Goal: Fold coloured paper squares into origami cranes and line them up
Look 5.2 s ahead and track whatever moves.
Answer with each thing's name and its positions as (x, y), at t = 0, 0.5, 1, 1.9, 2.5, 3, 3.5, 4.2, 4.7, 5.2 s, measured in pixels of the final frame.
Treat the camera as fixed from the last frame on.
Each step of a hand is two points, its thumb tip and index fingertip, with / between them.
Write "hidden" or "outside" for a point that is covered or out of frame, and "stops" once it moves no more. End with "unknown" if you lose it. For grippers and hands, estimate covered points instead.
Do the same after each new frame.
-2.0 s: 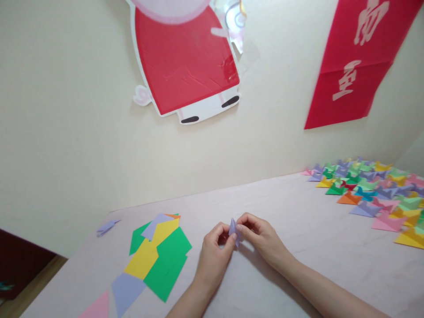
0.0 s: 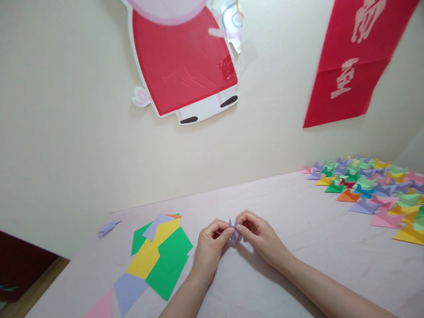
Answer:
right hand: (236, 225)/(239, 230) (232, 229)/(236, 233) (235, 228)/(241, 238) (237, 227)/(239, 231) (236, 229)/(239, 236) (235, 230)/(238, 237) (235, 229)/(239, 236) (234, 230)/(241, 239) (234, 228)/(242, 237) (235, 225)/(244, 235)

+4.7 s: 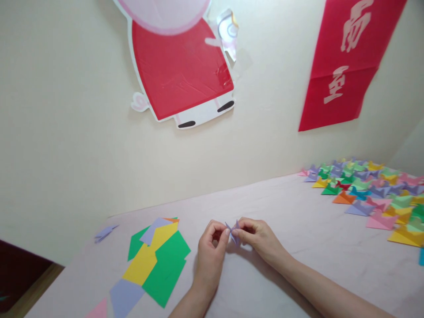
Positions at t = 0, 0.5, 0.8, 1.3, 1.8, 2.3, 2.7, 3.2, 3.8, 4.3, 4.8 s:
left hand: (229, 230)/(228, 236) (236, 232)/(233, 243) (234, 233)/(232, 245) (232, 231)/(232, 242) (234, 232)/(231, 243) (234, 232)/(231, 245) (228, 230)/(228, 239) (229, 234)/(231, 231) stops
right hand: (233, 232)/(241, 241) (233, 229)/(242, 239) (232, 229)/(242, 237) (234, 227)/(239, 233) (235, 225)/(238, 232) (233, 229)/(239, 233) (236, 223)/(240, 227) (232, 227)/(236, 227) (233, 228)/(236, 231) (234, 229)/(235, 232) (234, 230)/(234, 234)

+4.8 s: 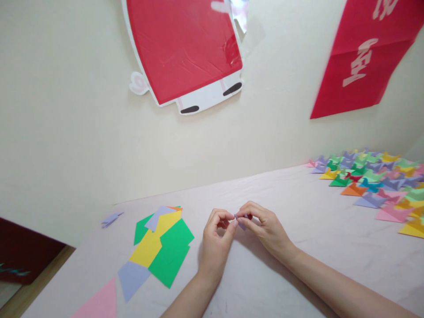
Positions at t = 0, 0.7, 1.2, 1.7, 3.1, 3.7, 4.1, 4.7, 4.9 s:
right hand: (237, 218)/(237, 223) (238, 219)/(235, 222) (240, 219)/(237, 223) (241, 218)/(235, 220) (238, 218)/(239, 221) (238, 216)/(239, 220) (241, 214)/(243, 210) (238, 220)/(238, 220) (238, 217)/(242, 219)

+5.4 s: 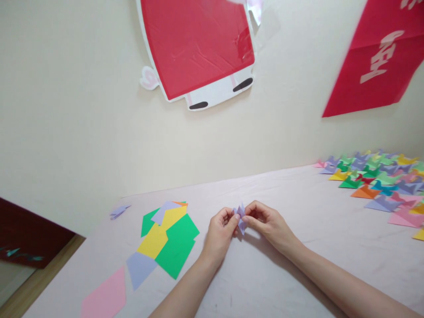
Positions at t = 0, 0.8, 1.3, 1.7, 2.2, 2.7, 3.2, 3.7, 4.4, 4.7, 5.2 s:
lavender origami crane: (240, 217) (243, 217) (241, 211) (241, 212) (244, 214) (244, 221) (244, 218) (243, 212) (240, 212) (241, 216) (406, 291)
left hand: (242, 214)/(239, 220) (242, 216)/(241, 222) (242, 216)/(238, 218) (241, 216)/(235, 216) (243, 218)/(231, 210) (250, 226)/(246, 234) (251, 225)/(250, 231) (249, 219)/(248, 223) (243, 214)/(247, 221) (246, 225)/(249, 225) (250, 233)/(252, 231)
right hand: (243, 217)/(246, 219) (244, 212)/(248, 205) (244, 212)/(247, 216) (242, 213)/(251, 216) (241, 216)/(246, 218) (243, 214)/(249, 222) (246, 210)/(252, 217) (248, 208)/(252, 215) (247, 216)/(247, 222) (245, 217)/(244, 221) outside

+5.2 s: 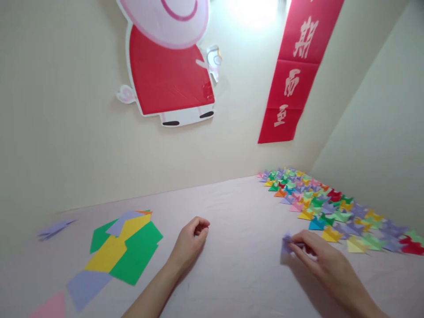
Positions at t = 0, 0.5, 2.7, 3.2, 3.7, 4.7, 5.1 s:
lavender origami crane: (287, 245) (346, 250) hidden hidden hidden hidden hidden
green paper square: (101, 237) (101, 237) (101, 237) (98, 239) (96, 241) (224, 238) (226, 238)
right hand: (292, 245)/(294, 249) (350, 250)/(355, 256) (179, 296)/(175, 287) unknown

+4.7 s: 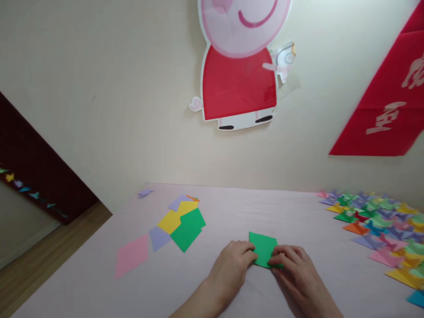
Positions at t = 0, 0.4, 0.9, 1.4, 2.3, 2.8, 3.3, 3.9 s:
green paper square: (262, 249) (265, 251) (263, 252) (260, 243) (254, 253) (254, 249) stops
left hand: (253, 261)/(261, 261) (258, 279)/(258, 251) (265, 263)/(264, 245) (263, 256)/(262, 252) (243, 232)/(243, 241) (234, 272)/(247, 248) (240, 270)/(253, 251) (245, 270)/(254, 250)
right hand: (273, 266)/(268, 267) (283, 255)/(271, 240) (282, 264)/(268, 240) (276, 265)/(264, 244) (272, 256)/(261, 256) (263, 249)/(265, 262) (260, 245)/(263, 253) (262, 244)/(260, 247)

